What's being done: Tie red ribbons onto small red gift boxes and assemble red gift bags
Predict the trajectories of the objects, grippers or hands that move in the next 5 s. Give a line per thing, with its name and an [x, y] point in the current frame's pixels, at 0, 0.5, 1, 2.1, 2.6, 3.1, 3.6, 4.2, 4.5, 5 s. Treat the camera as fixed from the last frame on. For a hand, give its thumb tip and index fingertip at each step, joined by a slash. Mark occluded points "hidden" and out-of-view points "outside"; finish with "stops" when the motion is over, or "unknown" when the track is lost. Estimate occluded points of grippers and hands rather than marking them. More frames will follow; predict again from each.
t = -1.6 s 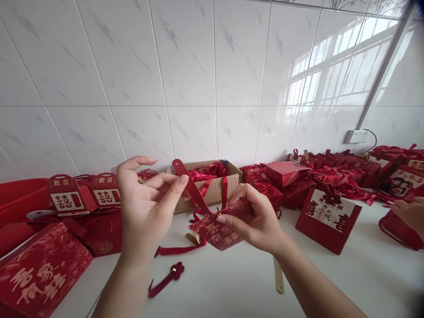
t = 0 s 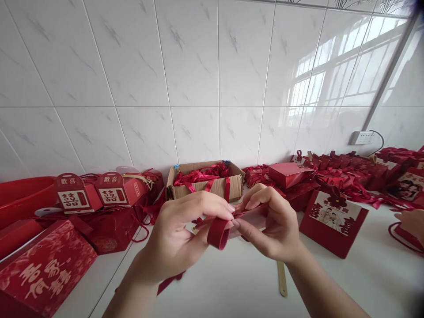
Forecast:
red floral gift bag with gold characters: [245, 219] [245, 214] [240, 205] [255, 224] [309, 208] stops
red floral gift bag with gold characters: [45, 269] [45, 269] [45, 269] [45, 269] [45, 269] [47, 279] [145, 265] [225, 251] [218, 261] [262, 208]
dark red handle strap: [218, 232] [217, 238] [218, 229] [238, 190] hidden hidden hidden hidden hidden hidden
dark red handle strap with flower end: [170, 280] [170, 280] [170, 280] [170, 280] [170, 280] [170, 280] [170, 280] [170, 280] [170, 280] [172, 289]
left hand: [225, 222]/[236, 224] [219, 227]/[236, 231] [219, 222]/[233, 219] [214, 219]/[218, 186] [84, 224]/[66, 214] [34, 259]/[10, 264] [121, 252]/[85, 239] [191, 219]/[178, 197] [186, 223]/[188, 217] [167, 271]/[172, 277]
right hand: [236, 221]/[252, 216] [236, 220]/[250, 219] [236, 216]/[245, 222] [244, 195]/[254, 194] [301, 167]/[308, 164] [285, 174]/[288, 171] [235, 207]/[236, 189] [214, 214]/[214, 204] [209, 217]/[223, 206] [260, 177]/[262, 177]

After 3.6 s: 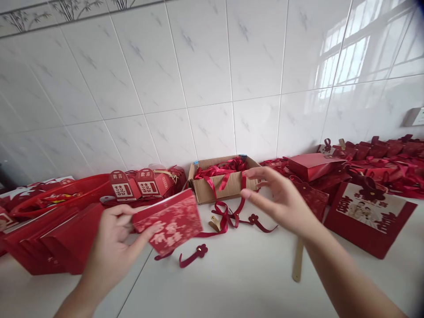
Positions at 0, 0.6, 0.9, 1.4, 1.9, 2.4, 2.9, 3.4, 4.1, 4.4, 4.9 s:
red floral gift bag with gold characters: [169, 223] [228, 222] [226, 234] [273, 196] [272, 198] [275, 196] [266, 197] [260, 215] [255, 208] [252, 203] [247, 207]
dark red handle strap with flower end: [193, 256] [193, 256] [193, 256] [196, 260] [202, 256] [201, 248] [230, 196] [232, 212] [241, 204] [235, 207] [231, 208]
left hand: [156, 225]/[132, 214] [206, 204]/[196, 186] [203, 208]/[205, 204] [191, 248]/[196, 253] [203, 261]/[204, 262] [196, 251]/[206, 253] [220, 184]/[220, 188] [234, 195]/[236, 202] [232, 204]/[249, 204] [231, 199]/[245, 198] [229, 193]/[213, 190]
right hand: [243, 193]/[245, 178] [225, 199]/[225, 192] [222, 202]/[236, 195] [270, 167]/[273, 167] [266, 169]/[270, 168] [270, 168]/[274, 169] [263, 177]/[266, 161] [245, 201]/[243, 192] [256, 191]/[245, 176] [256, 198]/[254, 169] [242, 201]/[250, 192]

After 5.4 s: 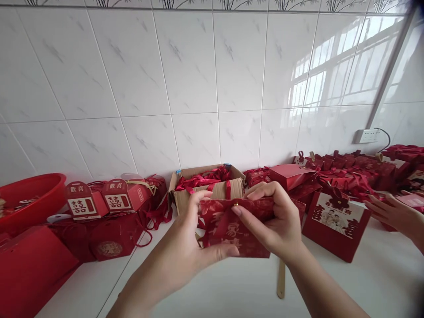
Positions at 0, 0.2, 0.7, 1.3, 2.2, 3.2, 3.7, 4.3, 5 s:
red floral gift bag with gold characters: [235, 229] [241, 222] [225, 251] [230, 247] [238, 242] [237, 225] [238, 233] [247, 224] [258, 219]
dark red handle strap with flower end: [222, 223] [223, 210] [182, 211] [198, 239] [203, 240] [215, 260] [216, 246] [235, 188] hidden
red hexagonal gift box with gold emblem: [113, 238] [113, 238] [113, 238] [113, 238] [113, 238] [113, 238] [113, 238] [113, 238] [122, 237]
left hand: [229, 237]/[213, 195] [218, 219]/[207, 223] [170, 198]/[151, 182] [205, 233]/[214, 232] [219, 233]/[223, 234] [213, 245]/[236, 241] [209, 232]/[232, 229] [213, 204]/[200, 172] unknown
right hand: [237, 209]/[252, 204] [245, 193]/[257, 190] [226, 238]/[238, 229] [230, 245]/[237, 246] [233, 239]/[238, 244] [233, 233]/[240, 244] [228, 226]/[238, 226] [242, 195]/[252, 197] [258, 182]/[265, 180]

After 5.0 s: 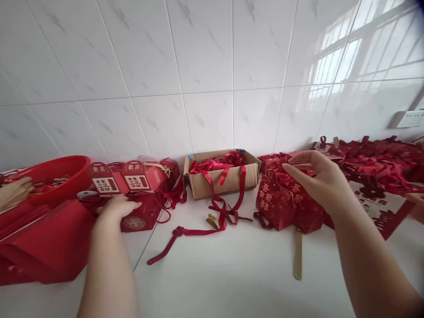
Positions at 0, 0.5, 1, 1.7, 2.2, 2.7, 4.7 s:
red hexagonal gift box with gold emblem: [144, 213] [145, 213] [183, 213] [207, 221] [198, 225] [182, 229] hidden
plain red gift bag: [56, 241] [56, 241] [56, 241] [56, 241] [45, 256] [36, 268] [195, 232]
plain red gift bag: outside outside hidden hidden hidden outside [185, 193]
plain red gift bag: hidden outside outside outside outside outside [125, 305]
right hand: [283, 165]/[290, 164] [278, 170]/[282, 169] [270, 174]/[276, 173] [274, 174]/[277, 170] [203, 229]/[198, 206] [191, 229]/[186, 224] [244, 222]/[240, 231]

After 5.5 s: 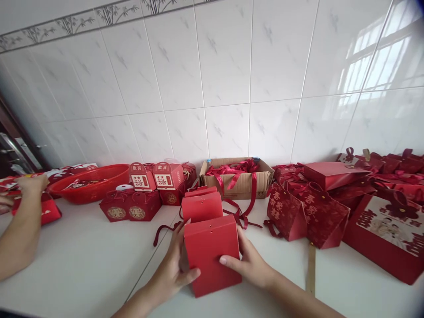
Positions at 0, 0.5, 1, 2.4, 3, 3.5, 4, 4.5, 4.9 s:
dark red handle strap with flower end: [272, 228] hidden hidden hidden [261, 199] [274, 192] [281, 196] [272, 200] [269, 193]
plain red gift bag: [213, 255] [258, 223] [281, 186] hidden [214, 178] [234, 176] [238, 188] [240, 218] [243, 214]
left hand: [196, 265]/[191, 226] [188, 242]/[191, 236] [210, 218]/[207, 196] unknown
right hand: [224, 260]/[223, 231] [261, 220]/[262, 204] [277, 172]/[274, 165] unknown

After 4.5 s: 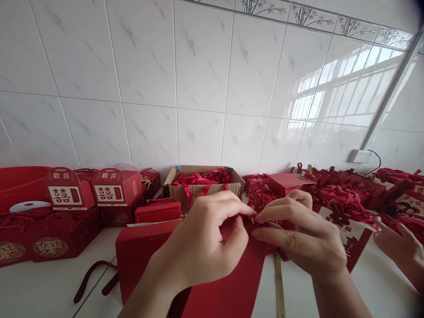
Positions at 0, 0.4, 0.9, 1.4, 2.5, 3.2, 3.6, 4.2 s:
dark red handle strap with flower end: [254, 223] [250, 214] [246, 205] [252, 209] [269, 181] [235, 207] [240, 205] [240, 216]
plain red gift bag: [229, 281] [229, 272] [235, 255] [237, 238] [253, 197] [257, 220] [259, 221] [259, 225]
left hand: [243, 220]/[262, 221] [252, 213]/[259, 219] [237, 192]/[238, 167] [239, 194]/[240, 182] [259, 208]/[256, 208] [231, 188]/[220, 170] [240, 194]/[216, 152] [232, 203]/[255, 190]
right hand: [269, 226]/[253, 238] [264, 217]/[253, 230] [258, 201]/[250, 210] [255, 207]/[253, 210] [270, 180]/[274, 183] [251, 226]/[267, 219] [260, 233]/[276, 225] [261, 242]/[278, 232]

